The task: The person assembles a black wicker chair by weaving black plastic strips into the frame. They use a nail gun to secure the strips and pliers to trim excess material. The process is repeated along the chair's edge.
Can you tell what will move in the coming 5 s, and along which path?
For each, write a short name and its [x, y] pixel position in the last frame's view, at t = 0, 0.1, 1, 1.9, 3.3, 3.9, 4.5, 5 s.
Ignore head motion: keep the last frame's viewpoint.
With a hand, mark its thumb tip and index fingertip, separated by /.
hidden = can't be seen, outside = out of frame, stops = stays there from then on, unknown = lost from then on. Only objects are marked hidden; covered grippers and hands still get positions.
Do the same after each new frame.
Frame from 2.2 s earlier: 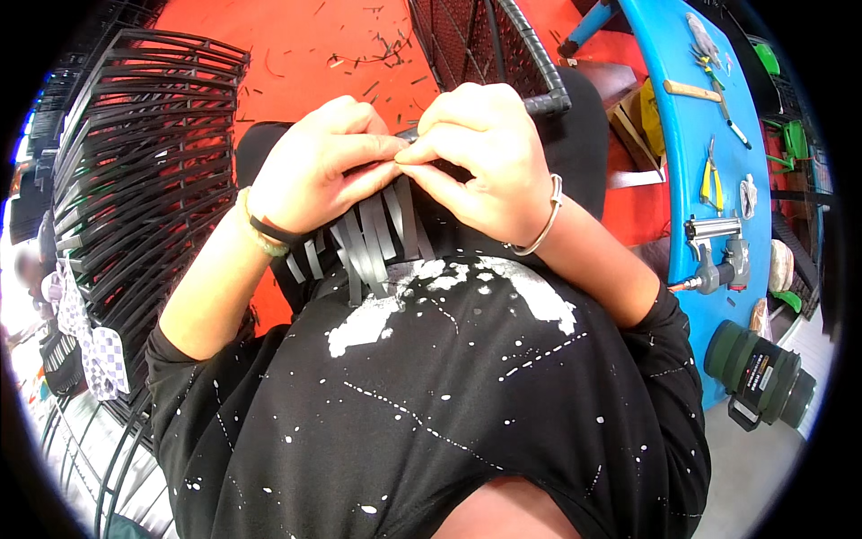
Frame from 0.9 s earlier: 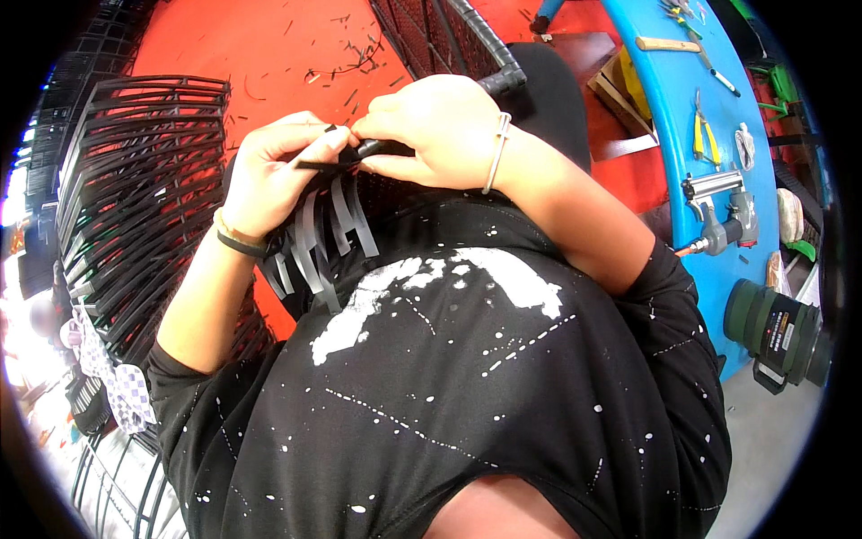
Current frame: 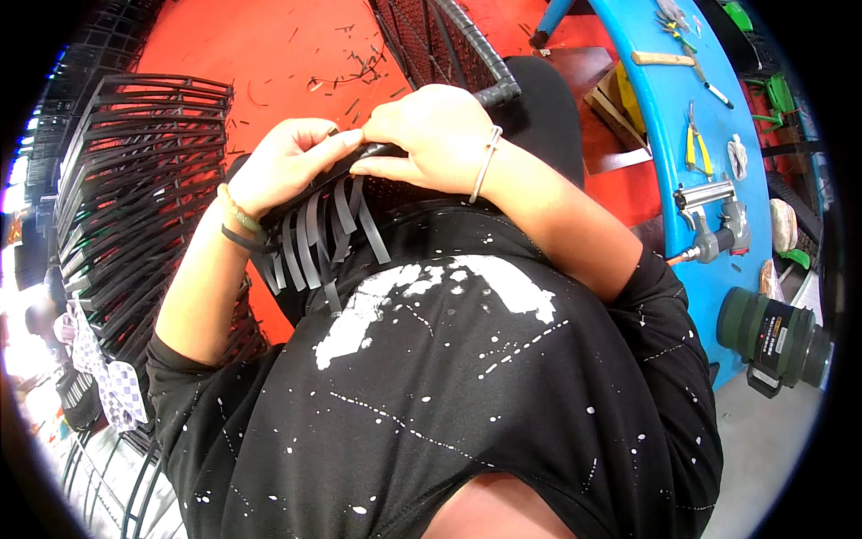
black wicker chair frame: [431, 67] [432, 66] [428, 116] [399, 102] [415, 83] [400, 81] [413, 80] [412, 79]
gray pneumatic nail gun: [718, 222] [718, 222] [718, 222] [731, 177] [427, 200] [491, 164] [717, 223] [718, 206]
black plastic wicker strip: [337, 133] [337, 133] [352, 142] [343, 127] [345, 104] [347, 96] [336, 99] [331, 105]
left hand: [355, 137]/[331, 167] [358, 138]/[337, 169] [353, 125]/[316, 157] [370, 101]/[341, 131] [361, 83]/[333, 114] [357, 80]/[340, 112] [350, 117]/[326, 116] [357, 156]/[324, 138]
right hand: [359, 171]/[375, 142] [360, 171]/[379, 141] [733, 237]/[725, 251] [737, 167]/[737, 157] [488, 224]/[441, 164] [523, 200]/[530, 124] [729, 220]/[717, 209] [736, 178]/[739, 199]

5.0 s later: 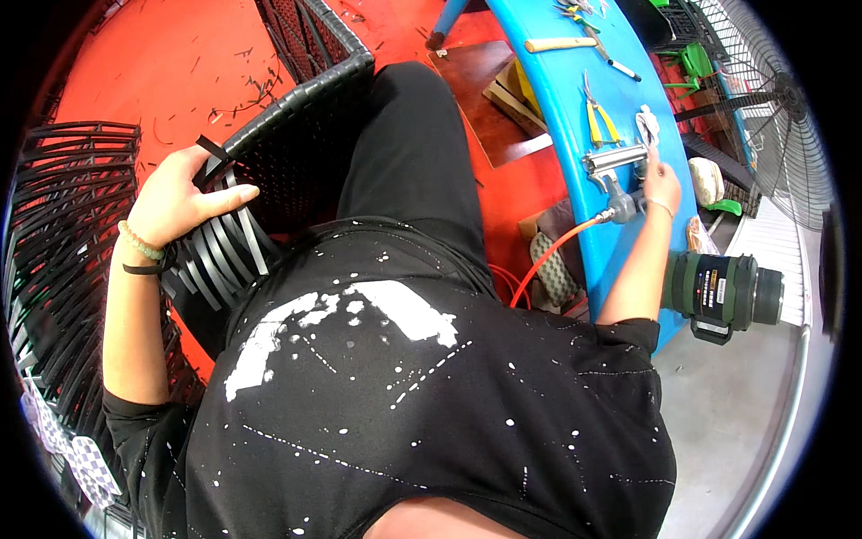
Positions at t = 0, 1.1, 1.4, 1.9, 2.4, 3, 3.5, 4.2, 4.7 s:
black wicker chair frame: [296, 105] [291, 96] [286, 99] [297, 130] [294, 111] [282, 117] [296, 156] [325, 90] [332, 88]
yellow-handled cutting pliers: [597, 113] [296, 115] [284, 114] [294, 104] [605, 125] [596, 116] stops
black plastic wicker strip: hidden hidden hidden hidden hidden hidden [250, 220] [220, 129] [228, 104]
left hand: [248, 193]/[218, 178] [268, 190]/[238, 169] [268, 191]/[237, 168] [266, 184]/[237, 169] [249, 151]/[246, 162] [237, 166]/[239, 170] [244, 227]/[262, 170] [217, 138]/[250, 187] [209, 98]/[182, 168]
right hand: [648, 147]/[653, 166] [345, 130]/[327, 68] [337, 113]/[309, 62] [357, 98]/[326, 59] [589, 130]/[626, 130] [282, 146]/[296, 98] [294, 182]/[316, 139] [274, 212]/[299, 172] [267, 198]/[280, 156]

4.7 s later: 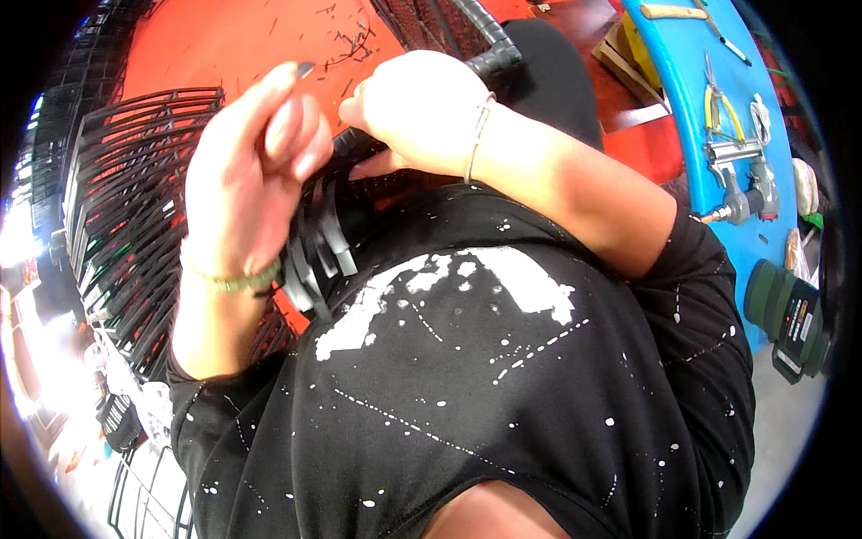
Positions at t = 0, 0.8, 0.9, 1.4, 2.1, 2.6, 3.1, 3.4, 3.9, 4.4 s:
black wicker chair frame: [431, 43] [406, 47] [399, 51] [396, 108] [397, 109] [397, 86] [382, 69] [377, 68] [381, 51] [396, 45]
black plastic wicker strip: [303, 71] [318, 114] [326, 126] [332, 125] [335, 137] [328, 136] [333, 151] [331, 166] [327, 156] [301, 137]
left hand: [278, 66]/[254, 148] [312, 134]/[318, 83] [311, 135]/[324, 104] [312, 114]/[324, 102] [324, 136]/[334, 137] [322, 137]/[332, 146] [315, 143]/[329, 133] [334, 188]/[331, 165] [331, 190]/[329, 175] [308, 138]/[318, 142]
right hand: [364, 164]/[377, 118] [357, 162]/[330, 143] [356, 163]/[329, 144] [371, 249]/[363, 232] [379, 235]/[367, 230] [338, 180]/[337, 172] [340, 175]/[346, 170] [341, 181]/[346, 172] [346, 160]/[336, 141] [347, 159]/[353, 132]

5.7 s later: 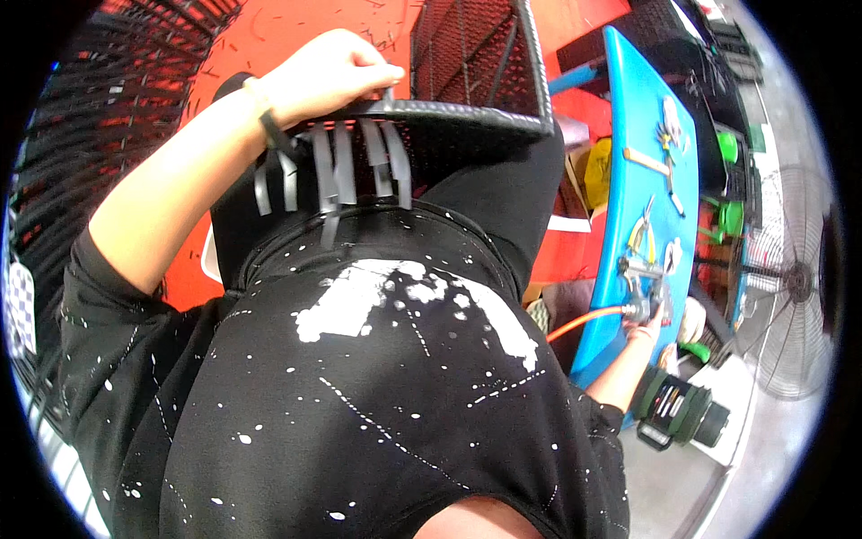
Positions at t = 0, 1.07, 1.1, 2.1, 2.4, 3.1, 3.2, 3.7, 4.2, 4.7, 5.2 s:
black wicker chair frame: [438, 108] [456, 84] [456, 87] [453, 86] [456, 80] [444, 87] [445, 88] [437, 87] [444, 90] [437, 88] [448, 70]
gray pneumatic nail gun: [646, 290] [447, 188] [443, 190] [437, 207] [434, 199] [661, 280] [645, 293] [644, 290] [656, 284] stops
yellow-handled cutting pliers: [644, 232] [644, 232] [644, 232] [644, 232] [644, 232] [644, 232] [644, 232] [644, 232] [647, 218] [560, 101] [463, 92]
black plastic wicker strip: [389, 94] [400, 68] [400, 70] [410, 76] [409, 66] [384, 78] stops
left hand: [402, 77]/[366, 99] [411, 55]/[378, 74] [412, 55]/[379, 75] [400, 49]/[373, 66] [390, 39]/[368, 57] outside/[340, 59] outside/[347, 49] outside/[342, 47] outside/[379, 57] stops
right hand: [664, 300]/[648, 301] [474, 238]/[477, 164] [468, 239]/[469, 165] [443, 242]/[443, 175] [444, 230]/[446, 180] [662, 281]/[655, 266] [653, 300]/[646, 286] [663, 288]/[664, 311] [634, 219]/[650, 245] [545, 154]/[588, 93] [481, 134]/[496, 70]

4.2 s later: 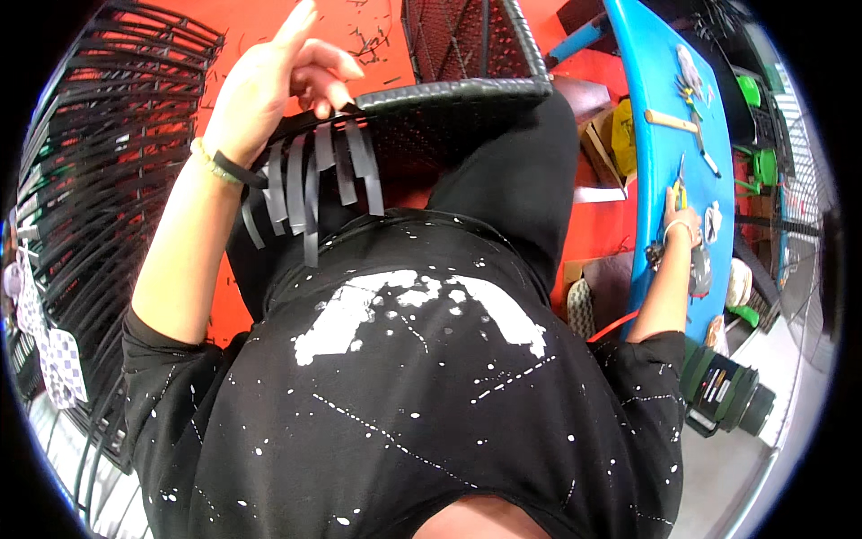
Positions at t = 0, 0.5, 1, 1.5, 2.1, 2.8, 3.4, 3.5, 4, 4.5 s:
black wicker chair frame: [424, 94] [418, 93] [426, 71] [423, 93] [432, 89] [420, 135] [417, 131] [418, 130] [463, 58] [464, 55]
yellow-handled cutting pliers: [680, 189] [538, 90] [429, 102] [542, 58] [684, 210] stops
black plastic wicker strip: hidden hidden hidden hidden hidden [359, 163] [371, 150] [364, 140] [432, 67] [443, 56]
left hand: [302, 10]/[349, 74] [300, 1]/[344, 75] [308, 4]/[346, 73] outside/[325, 1] [371, 74]/[377, 82] [368, 136]/[384, 139] [352, 163]/[368, 150] [356, 157]/[370, 144] [412, 55]/[410, 116] [418, 40]/[364, 102]
right hand: [667, 188]/[687, 214] [554, 141]/[588, 66] [477, 133]/[476, 61] [540, 101]/[572, 55] [669, 185]/[707, 188] [387, 168]/[445, 136] [389, 159]/[435, 127] [387, 158]/[434, 127] [377, 180]/[409, 144] [379, 178]/[413, 145]

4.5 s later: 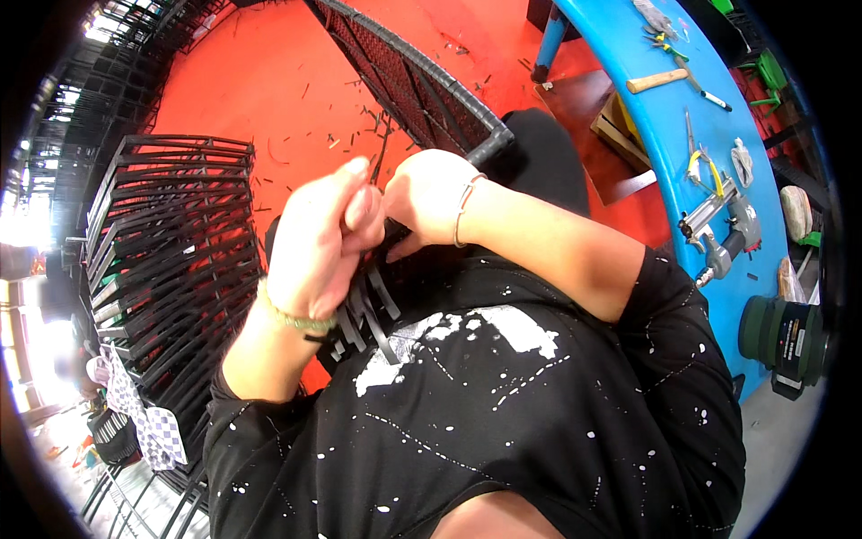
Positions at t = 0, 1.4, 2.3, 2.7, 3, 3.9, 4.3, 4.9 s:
black wicker chair frame: [424, 128] [413, 199] [415, 196] [411, 190] [400, 191] [403, 180] [400, 180] [404, 151]
black plastic wicker strip: [379, 162] [375, 214] [383, 225] [385, 225] [383, 236] [380, 234] [370, 245] [381, 243]
left hand: [357, 158]/[338, 220] [353, 209]/[359, 195] [365, 226]/[381, 231] [365, 220]/[385, 223] [378, 228]/[375, 213] [365, 227]/[375, 212] [376, 255]/[375, 231] [380, 262]/[378, 247]
right hand: [398, 253]/[418, 217] [413, 282]/[394, 278] [415, 284]/[392, 279] [396, 263]/[391, 250] [397, 245]/[392, 242] [387, 248]/[390, 243] [388, 245]/[389, 241] [394, 244]/[371, 230]

